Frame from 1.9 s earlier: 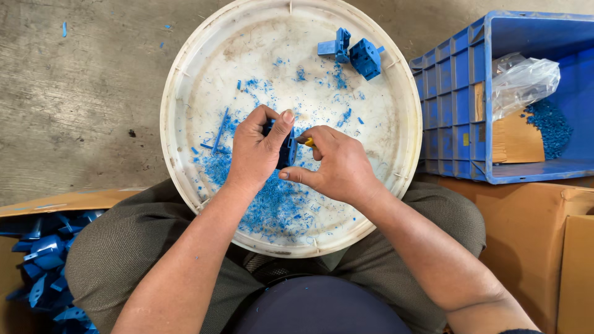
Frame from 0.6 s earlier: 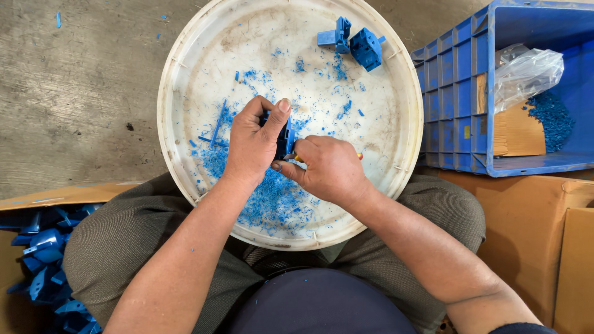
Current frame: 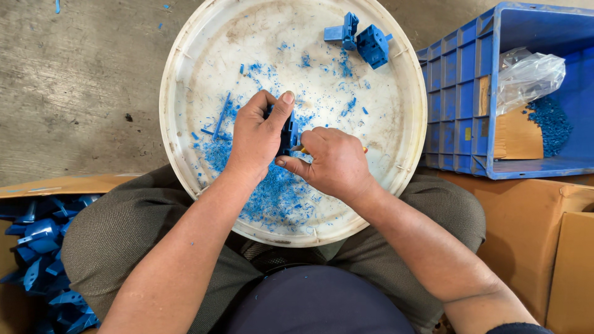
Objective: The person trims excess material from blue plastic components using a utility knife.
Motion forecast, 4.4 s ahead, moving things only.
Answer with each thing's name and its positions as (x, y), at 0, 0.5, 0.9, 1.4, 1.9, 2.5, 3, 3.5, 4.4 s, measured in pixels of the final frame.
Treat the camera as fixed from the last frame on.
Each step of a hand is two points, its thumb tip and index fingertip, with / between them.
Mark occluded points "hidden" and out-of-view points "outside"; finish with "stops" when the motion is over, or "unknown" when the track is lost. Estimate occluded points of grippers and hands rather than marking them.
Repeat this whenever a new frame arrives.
blue plastic housing: (287, 133) (288, 134) (286, 130) (295, 123) (296, 123) (295, 142) (286, 134) (286, 133) (288, 138)
yellow utility knife: (305, 150) (306, 151) (311, 144) (319, 139) (314, 147) (313, 128) (303, 139) (309, 138) (310, 162)
left hand: (288, 97)/(283, 119) (290, 97)/(283, 119) (273, 92)/(276, 116) (286, 96)/(280, 109) (290, 97)/(283, 111) (295, 102)/(292, 122) (279, 93)/(276, 116) (278, 91)/(276, 116) (284, 100)/(280, 121)
right hand: (277, 165)/(310, 154) (278, 167)/(312, 156) (282, 162)/(314, 153) (293, 145)/(318, 151) (291, 148)/(321, 157) (313, 124)/(319, 125) (301, 145)/(306, 146) (281, 160)/(302, 135) (291, 181)/(319, 172)

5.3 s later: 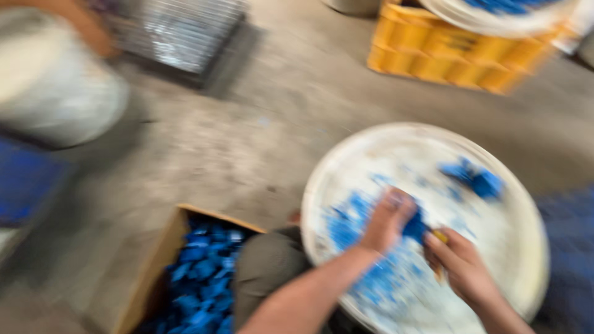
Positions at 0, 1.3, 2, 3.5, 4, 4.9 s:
blue plastic housing: (415, 224) (406, 232) (419, 244) (407, 253) (408, 252) (416, 245)
yellow utility knife: (440, 247) (422, 258) (442, 246) (426, 264) (425, 268) (442, 248)
left hand: (412, 202)/(413, 206) (397, 206)/(401, 217) (418, 225)/(414, 217) (416, 227)/(411, 227) (416, 226)/(411, 226) (408, 219)/(413, 236)
right hand: (435, 242)/(431, 252) (400, 258)/(429, 270) (428, 246)/(432, 252) (400, 276)/(433, 274) (401, 273)/(431, 276) (420, 255)/(433, 251)

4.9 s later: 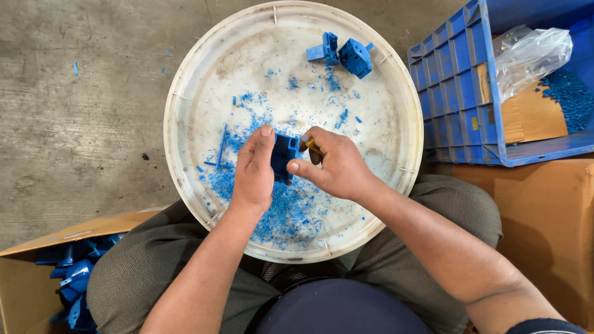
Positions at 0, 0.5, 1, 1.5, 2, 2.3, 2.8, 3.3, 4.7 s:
blue plastic housing: (284, 156) (286, 161) (286, 161) (285, 164) (284, 161) (283, 155) (285, 156) (281, 156) (281, 144)
yellow utility knife: (311, 145) (306, 153) (307, 150) (304, 156) (305, 162) (306, 150) (303, 156) (304, 155) (307, 160)
left hand: (263, 132)/(279, 146) (269, 134)/(282, 147) (269, 135)/(282, 148) (272, 136)/(282, 148) (270, 132)/(276, 157) (262, 133)/(274, 153) (268, 132)/(275, 154) (272, 133)/(271, 150) (277, 155)/(273, 145)
right hand: (289, 168)/(306, 150) (282, 182)/(308, 159) (280, 184)/(306, 152) (279, 181)/(307, 159) (284, 172)/(313, 176) (283, 174)/(307, 153) (280, 174)/(307, 158) (282, 173)/(308, 163) (283, 171)/(314, 166)

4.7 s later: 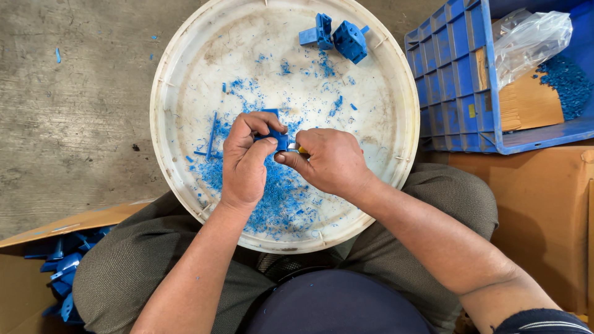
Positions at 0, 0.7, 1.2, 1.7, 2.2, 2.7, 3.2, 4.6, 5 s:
blue plastic housing: (274, 133) (271, 147) (274, 151) (274, 152) (273, 149) (271, 147) stops
left hand: (270, 144)/(265, 134) (264, 120)/(266, 130) (269, 123)/(269, 134) (271, 122)/(271, 133) (268, 117)/(269, 132) (265, 115)/(266, 130) stops
right hand: (276, 162)/(309, 156) (275, 188)/(295, 139) (272, 190)/(297, 145) (272, 187)/(303, 150) (270, 186)/(299, 149) (269, 185)/(293, 146) stops

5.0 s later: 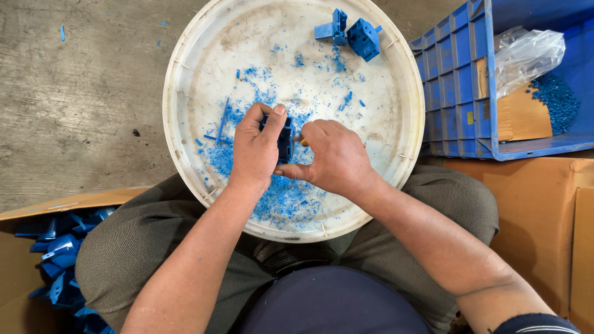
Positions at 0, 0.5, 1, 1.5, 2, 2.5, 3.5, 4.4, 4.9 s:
yellow utility knife: (304, 142) (303, 141) (302, 145) (303, 150) (309, 152) (312, 143) (312, 127) (296, 146) (310, 136)
left hand: (280, 108)/(280, 125) (279, 107)/(279, 125) (278, 106)/(278, 124) (274, 102)/(276, 121) (258, 101)/(263, 112) (262, 111)/(268, 113) (273, 112)/(275, 117) (270, 102)/(270, 121) (274, 102)/(270, 114)
right hand: (277, 177)/(306, 142) (276, 176)/(306, 141) (276, 176)/(305, 147) (275, 173)/(306, 153) (283, 162)/(315, 161) (287, 154)/(315, 153) (317, 126)/(315, 135) (299, 143)/(305, 144) (286, 163)/(303, 135)

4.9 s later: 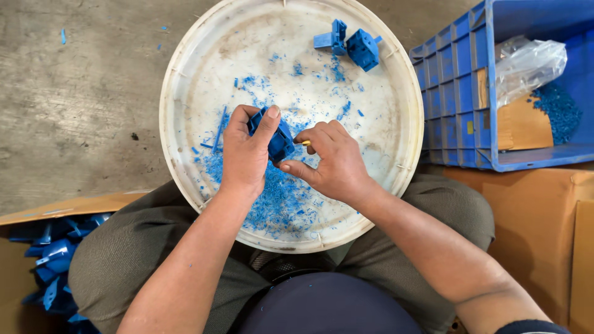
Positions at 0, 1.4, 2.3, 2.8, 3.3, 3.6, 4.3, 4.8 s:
blue plastic housing: (276, 137) (279, 141) (278, 142) (279, 141) (280, 145) (286, 150) (279, 145) (307, 183)
yellow utility knife: (306, 143) (304, 146) (304, 145) (301, 149) (307, 145) (310, 156) (308, 149) (340, 185)
left hand: (270, 110)/(267, 121) (274, 112)/(270, 126) (275, 112)/(269, 127) (282, 115)/(272, 128) (281, 116)/(271, 132) (294, 127)/(286, 137) (280, 115)/(276, 129) (307, 157)/(301, 163)
right hand: (282, 170)/(299, 142) (283, 168)/(302, 145) (284, 167)/(302, 145) (283, 170)/(300, 149) (287, 170)/(301, 146) (289, 184)/(308, 156) (288, 174)/(307, 151) (305, 221)/(334, 183)

